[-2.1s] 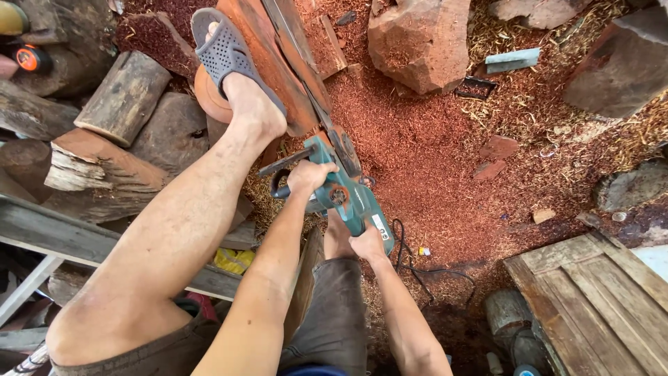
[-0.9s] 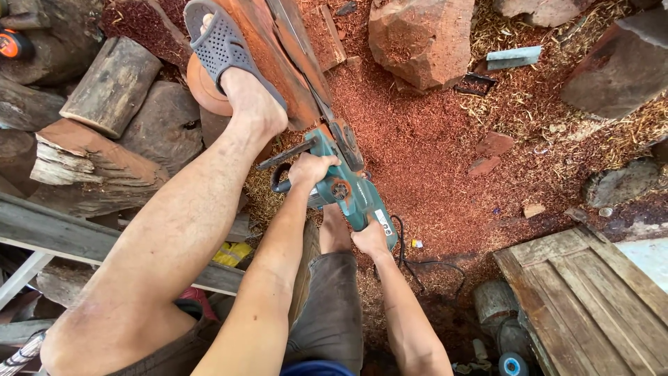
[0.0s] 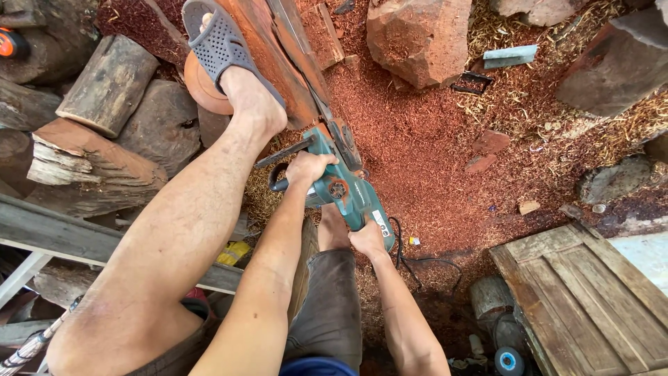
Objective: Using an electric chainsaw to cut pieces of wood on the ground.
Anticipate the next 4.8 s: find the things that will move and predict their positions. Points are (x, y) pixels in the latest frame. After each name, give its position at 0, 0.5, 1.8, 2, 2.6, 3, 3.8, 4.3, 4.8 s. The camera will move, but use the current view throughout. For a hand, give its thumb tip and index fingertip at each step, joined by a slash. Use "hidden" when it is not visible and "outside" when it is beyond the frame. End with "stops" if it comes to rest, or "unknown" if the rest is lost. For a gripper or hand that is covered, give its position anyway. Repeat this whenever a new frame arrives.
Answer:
right hand: (354, 233)/(359, 219) (353, 231)/(358, 220) (354, 222)/(359, 209) (353, 223)/(358, 209) (354, 224)/(357, 209) (351, 220)/(354, 208) (352, 219)/(353, 206) stops

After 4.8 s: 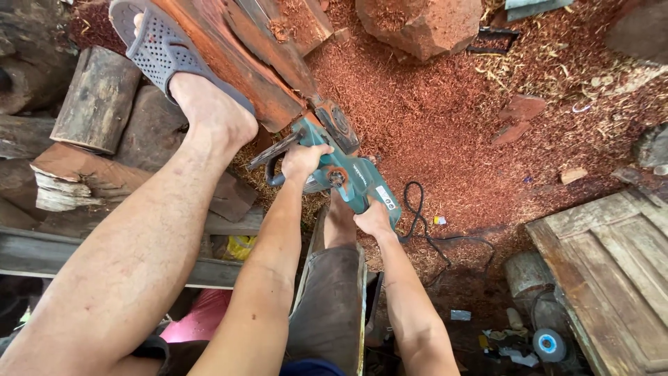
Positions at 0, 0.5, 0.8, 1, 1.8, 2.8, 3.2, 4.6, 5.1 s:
teal electric chainsaw: (342, 166) (343, 166) (343, 166) (341, 166) (341, 167) (339, 161) (339, 157) (338, 151) (338, 151)
right hand: (357, 215)/(360, 196) (357, 214)/(361, 200) (357, 215)/(361, 201) (355, 216)/(361, 201) (356, 217)/(361, 201) (354, 206)/(357, 192) (356, 199)/(357, 183) (357, 191)/(357, 179) (357, 192)/(357, 178)

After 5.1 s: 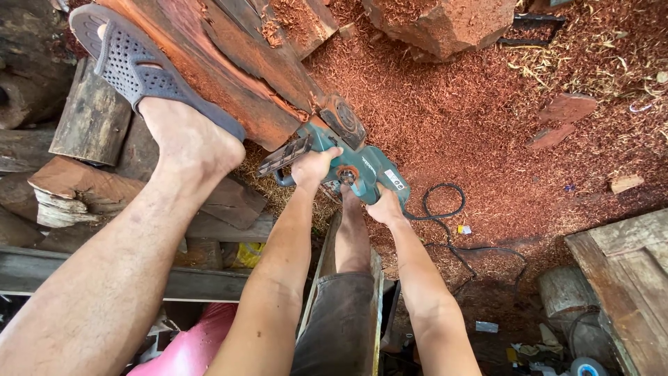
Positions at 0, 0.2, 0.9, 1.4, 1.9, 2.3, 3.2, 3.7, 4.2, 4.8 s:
teal electric chainsaw: (348, 161) (347, 160) (347, 161) (349, 168) (348, 181) (345, 186) (343, 190) stops
left hand: (340, 148)/(321, 165) (340, 149)/(321, 165) (339, 149)/(320, 166) (339, 154)/(320, 163) (324, 190)/(310, 172) (314, 190)/(311, 182) (315, 195)/(310, 189) stops
right hand: (369, 204)/(369, 188) (368, 202)/(369, 187) (368, 204)/(369, 189) (368, 217)/(373, 200) (366, 239)/(368, 225) (363, 245)/(366, 227) (361, 248)/(366, 233) stops

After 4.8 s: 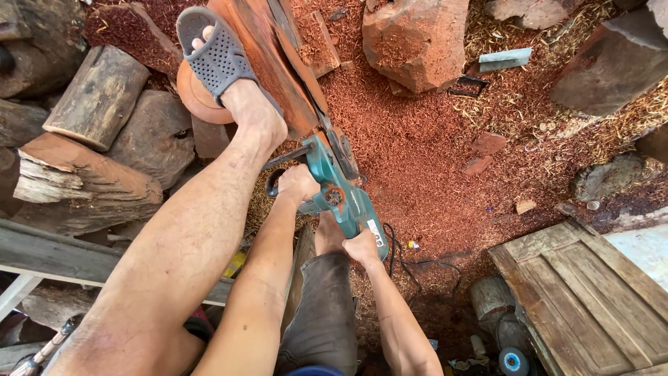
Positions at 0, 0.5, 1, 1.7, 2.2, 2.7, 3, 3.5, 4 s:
teal electric chainsaw: (337, 186) (338, 186) (338, 184) (330, 166) (321, 159) stops
left hand: (312, 186)/(307, 182) (313, 184)/(306, 179) (312, 184)/(307, 179) (313, 175)/(303, 170) (316, 153)/(293, 158) (317, 153)/(295, 155) (320, 152)/(297, 155) stops
right hand: (348, 242)/(351, 231) (347, 242)/(351, 231) (348, 243)/(351, 231) (341, 218)/(348, 203) (337, 208)/(340, 196) (340, 207)/(341, 197) (341, 209)/(343, 197) (341, 213)/(342, 201) (342, 214)/(342, 200)

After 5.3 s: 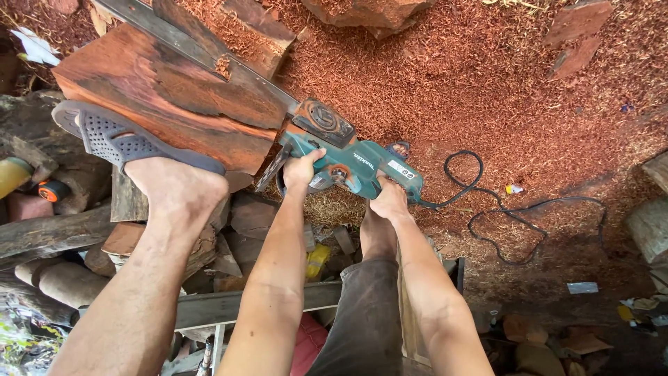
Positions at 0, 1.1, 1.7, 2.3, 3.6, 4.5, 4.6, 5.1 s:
teal electric chainsaw: (335, 153) (333, 153) (332, 153) (335, 157) (359, 148) (340, 151) stops
right hand: (373, 194)/(375, 179) (375, 203)/(379, 172) (376, 209)/(379, 175) (373, 212)/(378, 186) (394, 195)/(400, 183) (374, 196)/(379, 183) stops

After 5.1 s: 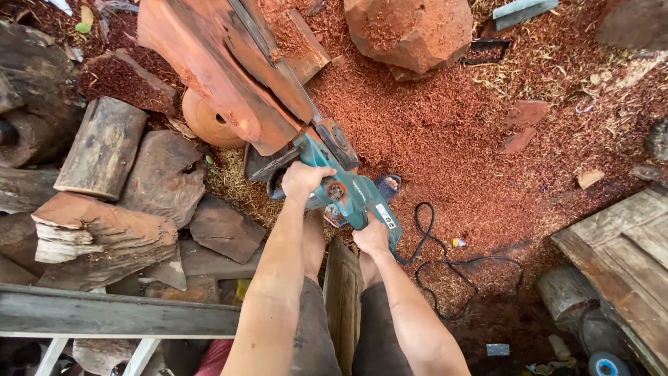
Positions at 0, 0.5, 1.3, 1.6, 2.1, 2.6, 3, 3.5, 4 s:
teal electric chainsaw: (338, 178) (338, 171) (336, 166) (337, 166) (337, 165) (336, 165) (336, 166) (350, 206) (352, 240)
left hand: (334, 174)/(310, 177) (336, 165)/(313, 170) (332, 160)/(314, 166) (333, 159)/(315, 166) (333, 159)/(316, 166) (332, 159)/(313, 165) (332, 160)/(313, 166) (345, 194)/(319, 196) (344, 230)/(314, 224)
right hand: (358, 231)/(362, 218) (358, 220)/(361, 207) (358, 216)/(361, 204) (359, 218)/(362, 200) (359, 218)/(362, 203) (357, 219)/(361, 204) (357, 220)/(362, 203) (361, 254)/(377, 235) (357, 303)/(380, 289)

